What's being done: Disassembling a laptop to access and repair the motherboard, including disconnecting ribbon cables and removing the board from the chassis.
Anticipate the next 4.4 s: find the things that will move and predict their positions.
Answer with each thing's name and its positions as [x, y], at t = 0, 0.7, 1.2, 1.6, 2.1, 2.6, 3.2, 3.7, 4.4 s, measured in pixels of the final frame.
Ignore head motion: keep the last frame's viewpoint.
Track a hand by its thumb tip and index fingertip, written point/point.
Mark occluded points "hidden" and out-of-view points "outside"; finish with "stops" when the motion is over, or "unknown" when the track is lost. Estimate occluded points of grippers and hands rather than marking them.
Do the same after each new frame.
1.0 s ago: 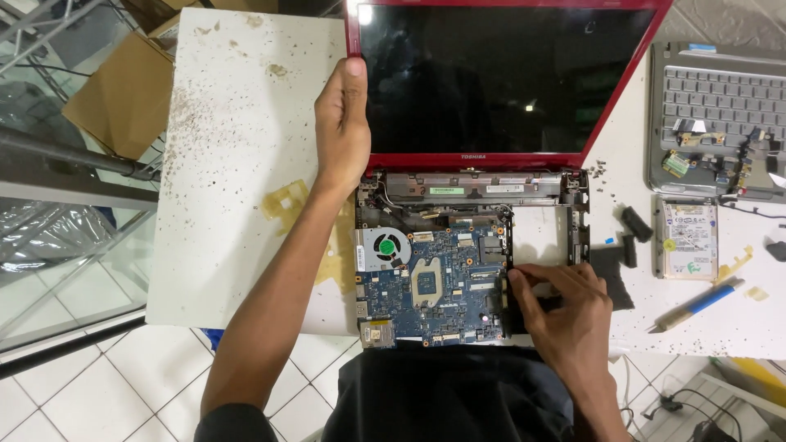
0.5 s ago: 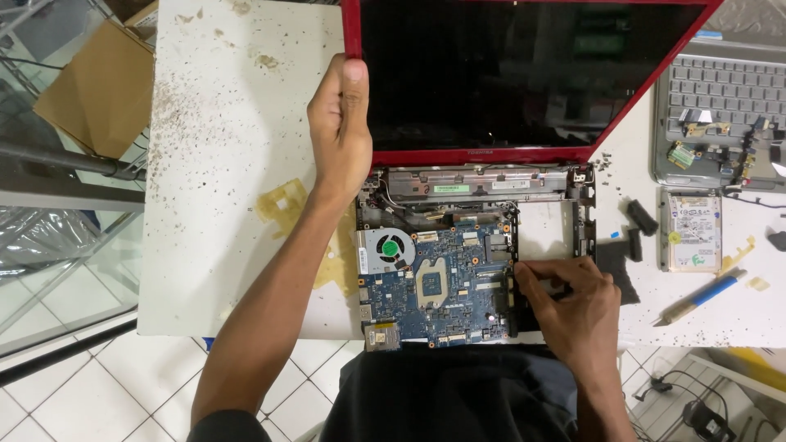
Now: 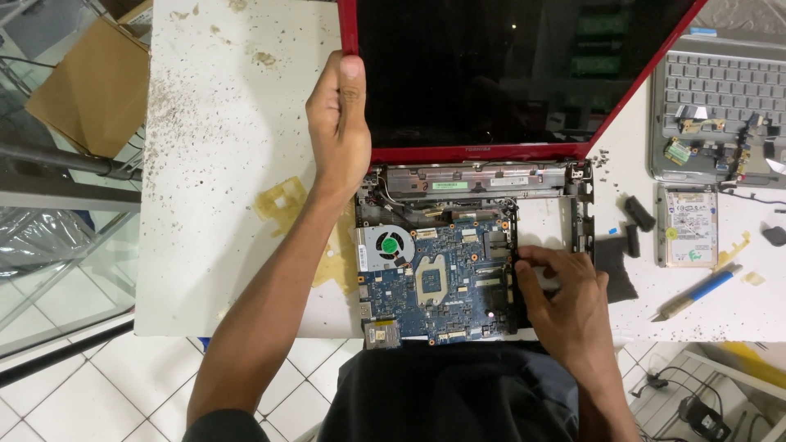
right hand: [520, 267]/[518, 256] [523, 263]/[522, 275] [523, 264]/[520, 261] [527, 257]/[517, 259] [525, 256]/[519, 252] [524, 276]/[523, 253] [531, 286]/[519, 258] [539, 284]/[523, 260] [538, 281]/[524, 259]

